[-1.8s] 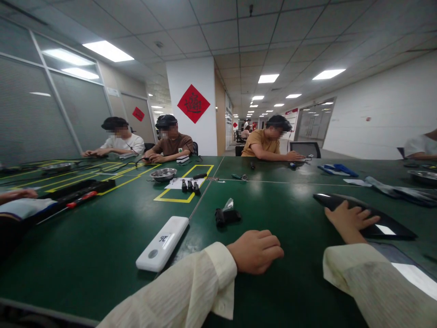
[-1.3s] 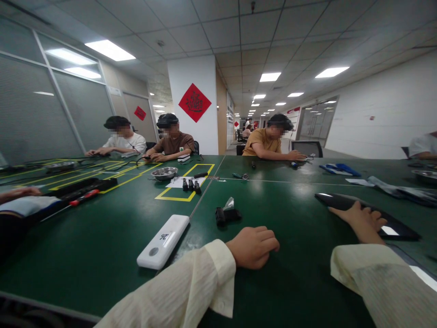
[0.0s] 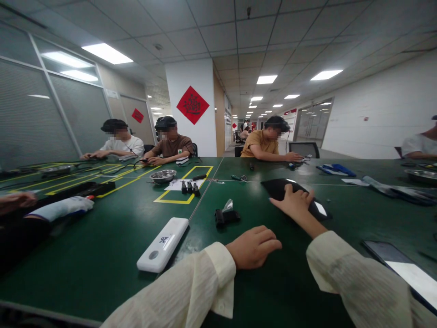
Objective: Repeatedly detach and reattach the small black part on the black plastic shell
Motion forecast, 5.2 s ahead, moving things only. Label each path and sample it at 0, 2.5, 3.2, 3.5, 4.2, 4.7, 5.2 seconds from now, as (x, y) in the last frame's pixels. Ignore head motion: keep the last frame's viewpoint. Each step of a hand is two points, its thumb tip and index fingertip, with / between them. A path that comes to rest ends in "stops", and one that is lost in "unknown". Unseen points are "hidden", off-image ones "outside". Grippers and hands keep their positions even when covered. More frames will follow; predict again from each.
glossy black plastic shell: (294, 196) (275, 238) (275, 238) (275, 238) (270, 239) (272, 244) (276, 242)
small black part with clear tab: (227, 217) (227, 217) (227, 217) (228, 215) (228, 199) (259, 217) (288, 203)
left hand: (267, 249)/(279, 248) (266, 251)/(277, 245) (216, 202)/(217, 202) (230, 214)/(224, 207) (227, 206)/(229, 191) (252, 230)/(263, 223) (251, 224)/(258, 209)

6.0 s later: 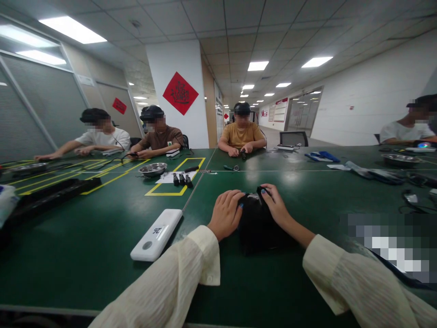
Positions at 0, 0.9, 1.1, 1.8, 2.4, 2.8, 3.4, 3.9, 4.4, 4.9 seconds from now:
left hand: (241, 207)/(245, 196) (242, 209)/(244, 197) (244, 211)/(246, 200) (249, 210)/(247, 217) (247, 208)/(248, 215) (244, 205)/(246, 214) (245, 206)/(244, 218) (245, 206)/(245, 217) (244, 206)/(245, 216) (244, 205)/(241, 221)

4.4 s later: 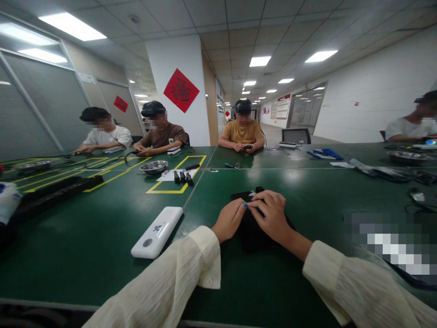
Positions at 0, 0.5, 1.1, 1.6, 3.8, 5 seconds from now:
glossy black plastic shell: (259, 227) (259, 227) (259, 227) (259, 227) hidden (249, 206)
small black part with clear tab: (259, 190) (259, 190) (259, 190) (259, 190) hidden (265, 202)
left hand: (245, 204)/(246, 214) (244, 204)/(242, 219) (245, 204)/(242, 221) (245, 205)/(242, 221) (227, 194)/(231, 205) (238, 203)/(239, 210)

